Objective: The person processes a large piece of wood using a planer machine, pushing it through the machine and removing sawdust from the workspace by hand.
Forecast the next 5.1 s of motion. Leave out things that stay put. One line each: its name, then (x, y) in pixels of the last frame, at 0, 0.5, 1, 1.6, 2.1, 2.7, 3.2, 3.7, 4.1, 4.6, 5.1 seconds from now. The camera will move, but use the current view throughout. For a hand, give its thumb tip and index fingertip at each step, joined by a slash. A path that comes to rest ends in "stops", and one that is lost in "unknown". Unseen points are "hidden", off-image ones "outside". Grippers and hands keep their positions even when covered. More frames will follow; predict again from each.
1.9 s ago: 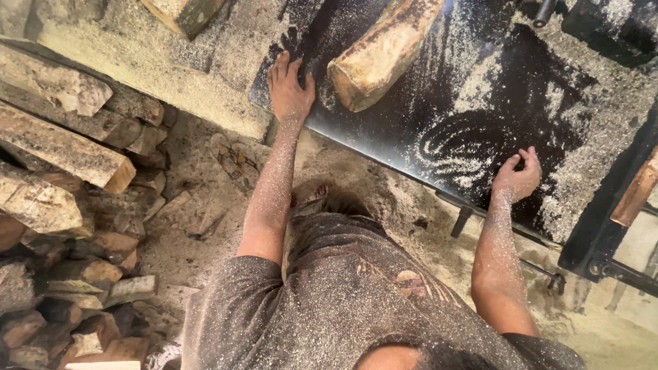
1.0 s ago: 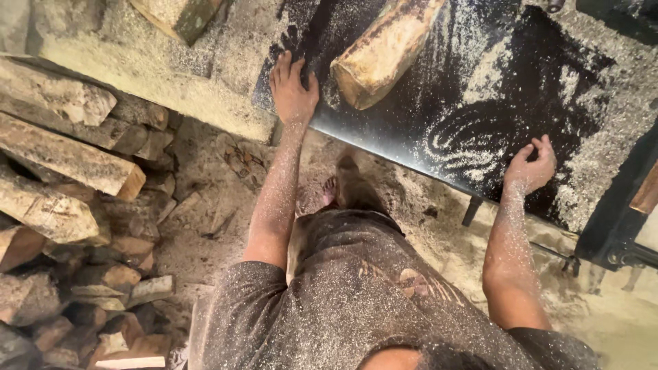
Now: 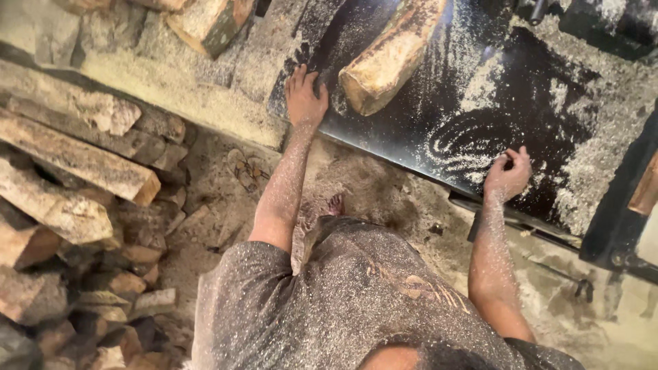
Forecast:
left hand: (321, 86)/(313, 72) (319, 125)/(308, 108) (318, 136)/(305, 118) (320, 129)/(305, 110) (333, 106)/(326, 106) (336, 108)/(331, 109) (325, 113)/(313, 102) (265, 88)/(240, 113) (260, 97)/(239, 121) (264, 93)/(242, 116) (265, 94)/(244, 115)
right hand: (504, 154)/(508, 150) (472, 164)/(473, 161) (453, 163)/(454, 161) (445, 163)/(444, 160) (479, 169)/(486, 164) (488, 162)/(488, 161) (480, 163)/(486, 160) (493, 159)/(498, 158) (498, 163)/(502, 165) (501, 165)/(503, 165) (504, 162)/(505, 163)

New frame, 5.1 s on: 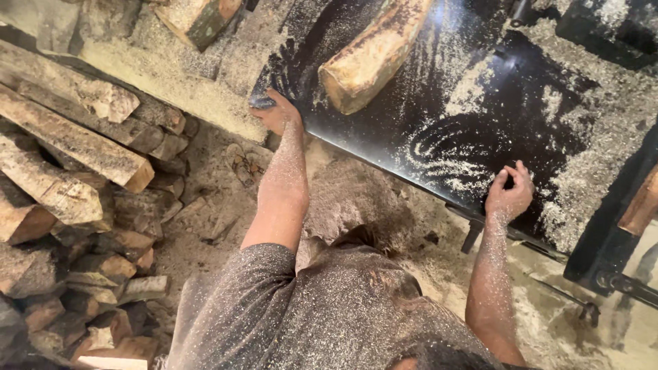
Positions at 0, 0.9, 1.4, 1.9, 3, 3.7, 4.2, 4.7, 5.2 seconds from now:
left hand: (269, 87)/(247, 107) (270, 87)/(249, 107) (271, 84)/(250, 106) (270, 87)/(249, 107) (268, 93)/(248, 117) (269, 93)/(250, 115) (265, 100)/(250, 120) (269, 96)/(248, 116) (268, 100)/(248, 122)
right hand: (505, 167)/(506, 168) (507, 164)/(508, 167) (506, 162)/(521, 164) (508, 159)/(526, 160) (392, 155)/(412, 126) (395, 121)/(413, 96) (422, 174)/(421, 168) (427, 177)/(422, 174) (433, 172)/(449, 157)

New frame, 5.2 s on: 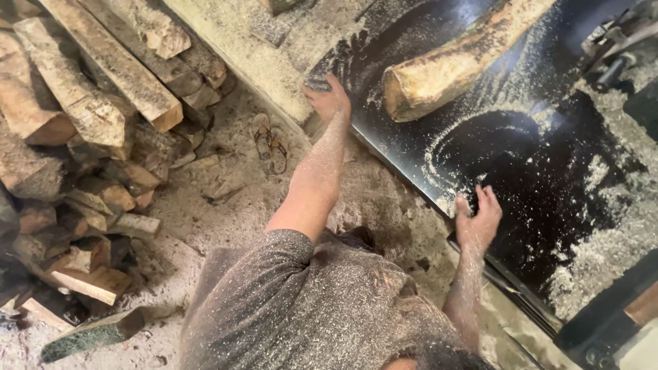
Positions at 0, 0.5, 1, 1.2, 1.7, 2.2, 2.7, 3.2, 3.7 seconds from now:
left hand: (329, 71)/(299, 85) (334, 69)/(303, 84) (331, 68)/(302, 83) (334, 68)/(304, 81) (337, 66)/(305, 77) (340, 71)/(304, 72) (345, 69)/(309, 67) (340, 63)/(306, 54) (345, 59)/(318, 50)
right hand: (460, 198)/(476, 190) (426, 195)/(453, 176) (450, 196)/(470, 186) (455, 185)/(472, 180) (466, 182)/(473, 178) (474, 175)/(498, 173) (392, 161)/(403, 144) (471, 201)/(474, 195) (488, 201)/(490, 197)

